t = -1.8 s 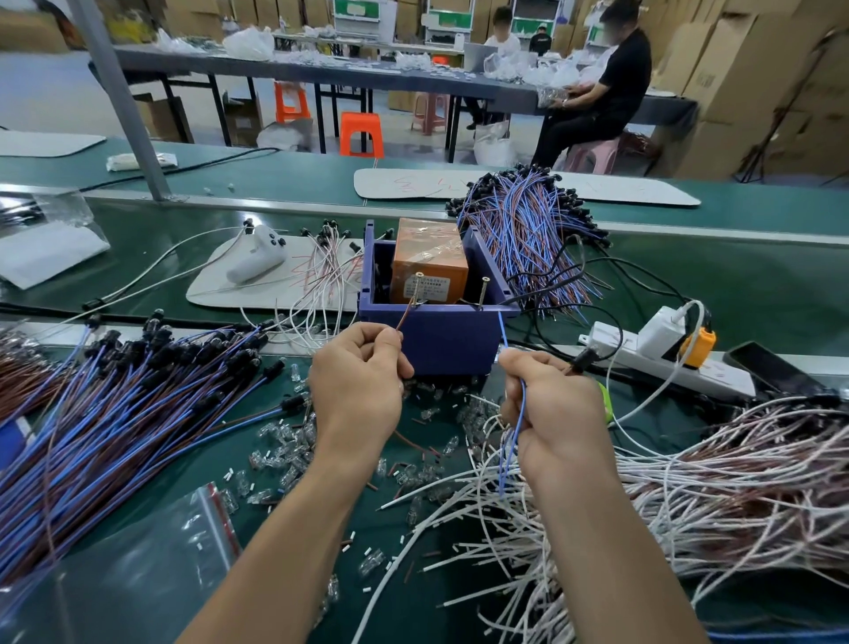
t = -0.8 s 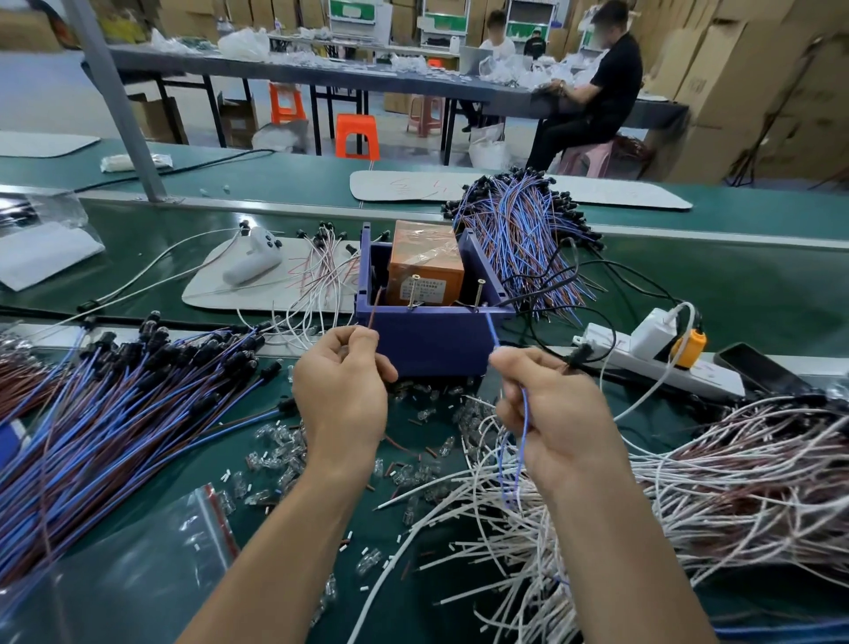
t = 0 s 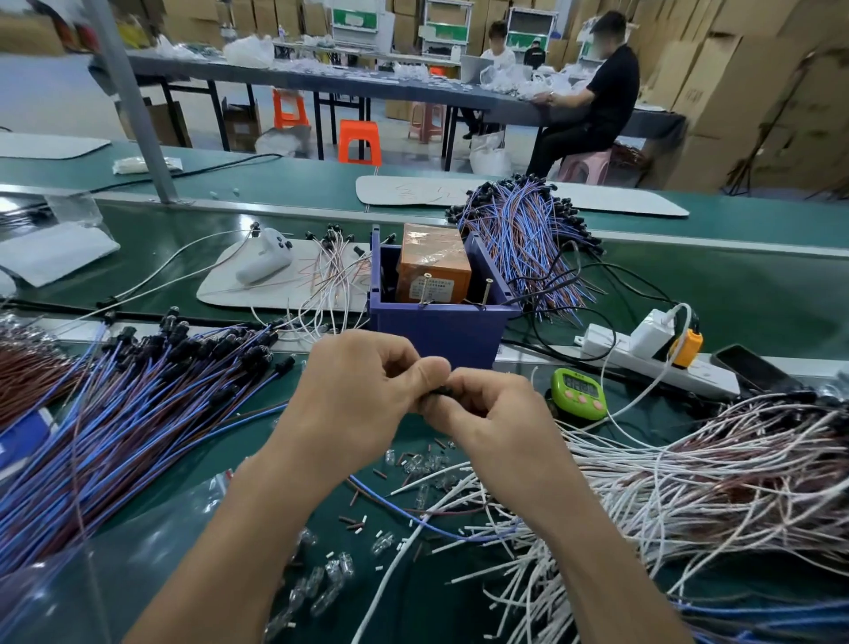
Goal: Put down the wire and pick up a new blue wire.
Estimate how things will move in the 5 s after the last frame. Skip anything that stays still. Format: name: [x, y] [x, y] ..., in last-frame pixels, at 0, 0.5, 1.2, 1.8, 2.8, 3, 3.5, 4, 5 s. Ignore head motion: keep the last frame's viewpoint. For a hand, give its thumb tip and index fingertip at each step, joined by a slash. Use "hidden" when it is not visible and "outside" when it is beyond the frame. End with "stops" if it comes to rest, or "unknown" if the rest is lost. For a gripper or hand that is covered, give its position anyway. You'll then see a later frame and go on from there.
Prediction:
blue and brown wire with black lamp socket: [438, 531] [461, 580] [465, 582] [480, 598] [478, 595] [470, 605] [453, 573] [441, 560] [430, 548]
left hand: [444, 354]/[423, 395] [420, 359]/[410, 426] [417, 373]/[395, 426] [478, 400]/[468, 406] [324, 368]/[337, 364] [314, 372]/[335, 373] [414, 388]/[437, 384] [474, 410]/[461, 401] [453, 409]/[450, 391]
right hand: [424, 402]/[429, 418] [424, 405]/[419, 440] [425, 413]/[424, 443] [421, 477]/[431, 493] [415, 458]/[421, 480] [422, 448]/[425, 467] [458, 436]/[435, 428] [491, 445]/[470, 438] [449, 427]/[431, 405]

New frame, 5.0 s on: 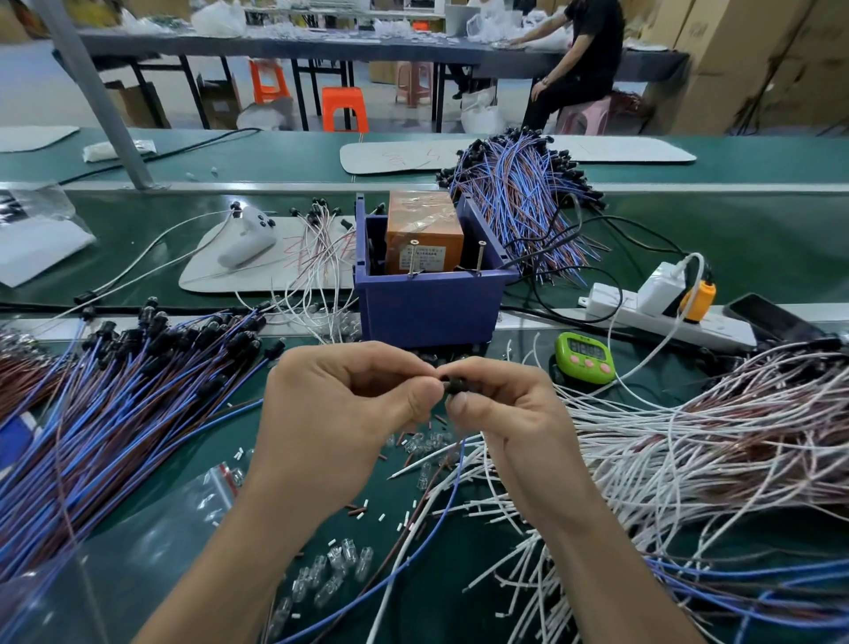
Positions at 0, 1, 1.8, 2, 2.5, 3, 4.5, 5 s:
blue and brown wire with black lamp socket: [431, 534] [423, 539] [410, 547] [411, 546] [403, 563] [417, 558] [446, 408] [409, 506]
left hand: [447, 385]/[442, 367] [457, 402]/[458, 363] [437, 405]/[426, 383] [440, 411]/[439, 380] [421, 453]/[408, 424] [438, 358]/[431, 342] [289, 319]/[308, 312] [420, 376]/[416, 378]
right hand: [446, 404]/[424, 382] [460, 418]/[432, 394] [431, 413]/[411, 409] [431, 413]/[417, 417] [417, 442]/[414, 457] [457, 354]/[436, 369] [544, 344]/[536, 338] [418, 400]/[409, 405]

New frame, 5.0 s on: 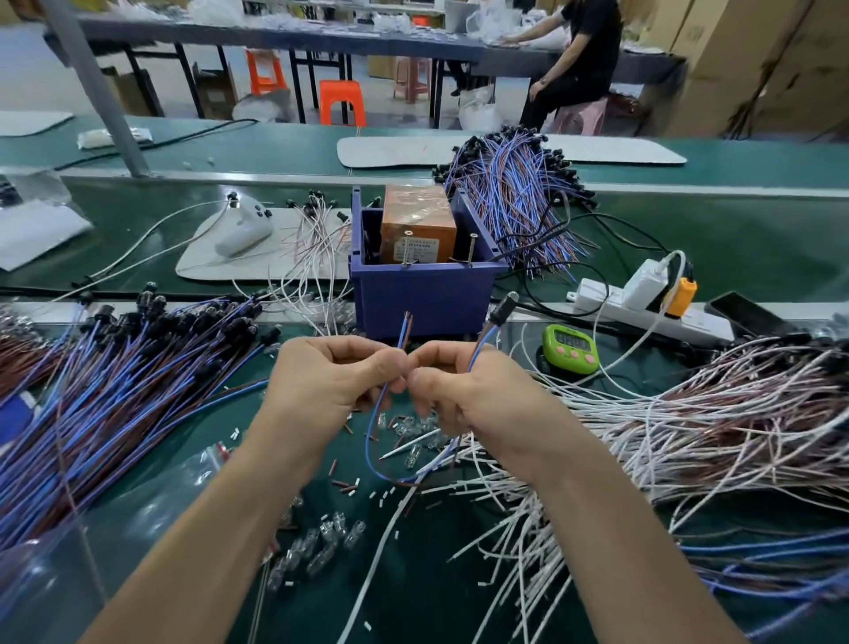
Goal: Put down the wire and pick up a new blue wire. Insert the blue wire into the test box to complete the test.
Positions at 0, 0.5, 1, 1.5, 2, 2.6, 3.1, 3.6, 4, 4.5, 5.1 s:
blue and brown wire with black lamp socket: [398, 481] [416, 463] [417, 452] [427, 394] [433, 385] [435, 390] [438, 389] [441, 383] [442, 380] [445, 376] [448, 374]
left hand: [411, 357]/[407, 361] [415, 359]/[408, 370] [421, 387]/[427, 360] [381, 291]/[385, 291] [384, 293]/[392, 297] [394, 297]/[401, 279] [396, 300]/[406, 302] [392, 288]/[401, 276] stops
right hand: [409, 382]/[400, 387] [394, 394]/[396, 384] [418, 357]/[417, 372] [470, 302]/[461, 308] [474, 294]/[466, 300] [475, 297]/[467, 304] [477, 293]/[471, 300] [479, 292]/[474, 301] [479, 294]/[475, 301] [471, 286]/[465, 291] [464, 295]/[464, 301]

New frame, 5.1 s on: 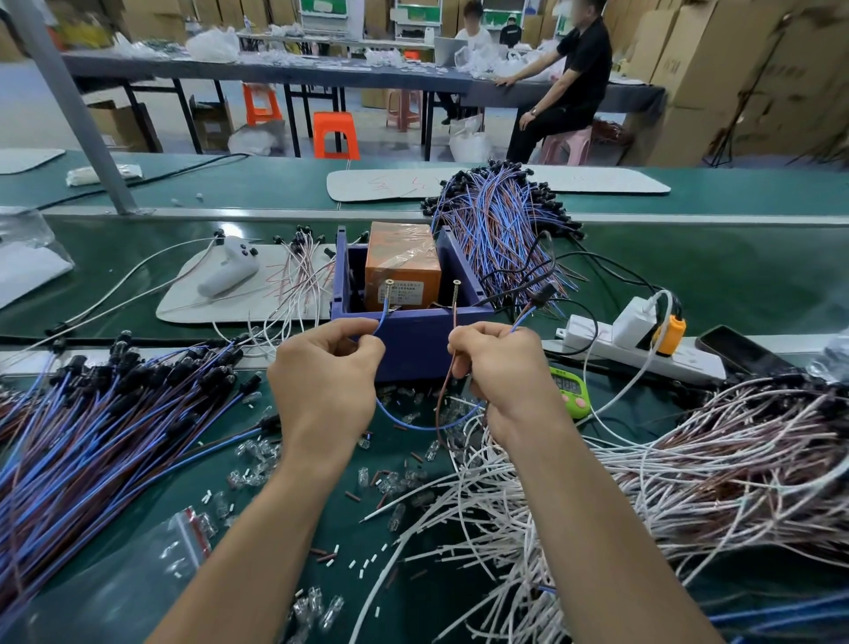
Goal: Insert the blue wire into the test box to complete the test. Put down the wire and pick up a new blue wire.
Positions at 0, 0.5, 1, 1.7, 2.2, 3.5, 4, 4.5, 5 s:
blue and brown wire with black lamp socket: [432, 428] [430, 440] [354, 507] [389, 431] [315, 380] [272, 291] [252, 293] [248, 301] [248, 301]
left hand: [373, 336]/[384, 328] [343, 346]/[345, 334] [249, 364]/[229, 362] [352, 467]/[354, 450] [275, 405]/[285, 421] [219, 280]/[222, 285] [197, 277]/[201, 283] [154, 406]/[167, 373] [174, 441]/[183, 408]
right hand: [449, 342]/[448, 351] [457, 358]/[459, 369] [415, 346]/[383, 375] [477, 328]/[423, 347] [333, 342]/[320, 287] [277, 240]/[280, 241] [266, 253]/[269, 252] [233, 386]/[218, 389] [233, 406]/[226, 404]

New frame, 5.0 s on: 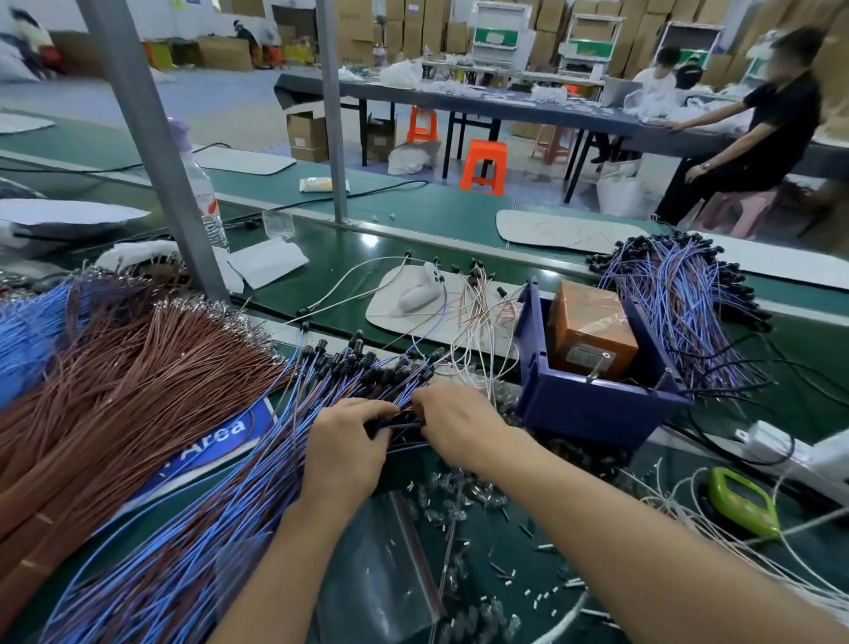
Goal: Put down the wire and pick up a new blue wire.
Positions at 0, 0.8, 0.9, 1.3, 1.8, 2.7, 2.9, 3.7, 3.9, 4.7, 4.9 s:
blue and brown wire with black lamp socket: [395, 421] [500, 400] [525, 436] [566, 462] [577, 513] [583, 525] [585, 522] [594, 525] [591, 529] [592, 532] [595, 536]
left hand: [387, 430]/[399, 407] [405, 407]/[431, 401] [454, 429]/[480, 429] [459, 445]/[470, 447] [592, 412]/[598, 419] [626, 445]/[626, 438] [604, 447]/[613, 434] [604, 377]/[625, 388] [597, 388]/[610, 390] [584, 396]/[587, 418] [587, 407]/[604, 416]
right hand: [432, 416]/[425, 412] [651, 408]/[630, 393] [642, 419]/[628, 401] [796, 408]/[775, 434] [605, 432]/[587, 445] [596, 441]/[612, 454] [609, 435]/[622, 450] [617, 455]/[636, 468] [610, 464]/[630, 478] [641, 440]/[662, 452] [646, 441]/[665, 451]

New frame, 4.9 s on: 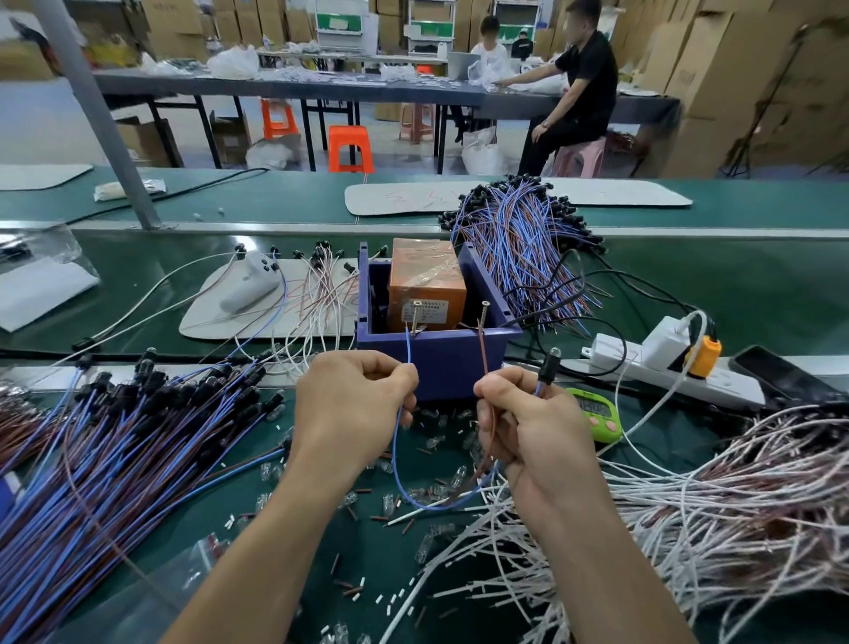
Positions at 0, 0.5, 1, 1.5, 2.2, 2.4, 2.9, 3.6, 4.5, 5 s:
blue and brown wire with black lamp socket: [435, 507] [436, 506] [439, 498] [435, 494] [536, 576] [636, 629] outside outside outside hidden
left hand: [413, 365]/[425, 370] [416, 366]/[429, 369] [418, 365]/[431, 371] [415, 364]/[428, 369] [508, 406]/[512, 430] [604, 454]/[613, 477] [755, 484]/[778, 518] outside [502, 474]/[540, 447] [243, 408]/[241, 409]
right hand: [475, 385]/[482, 390] [482, 387]/[487, 390] [491, 373]/[496, 381] [482, 372]/[488, 379] [570, 414]/[576, 422] [605, 448]/[613, 453] outside outside [516, 444]/[547, 510] [286, 435]/[264, 437]

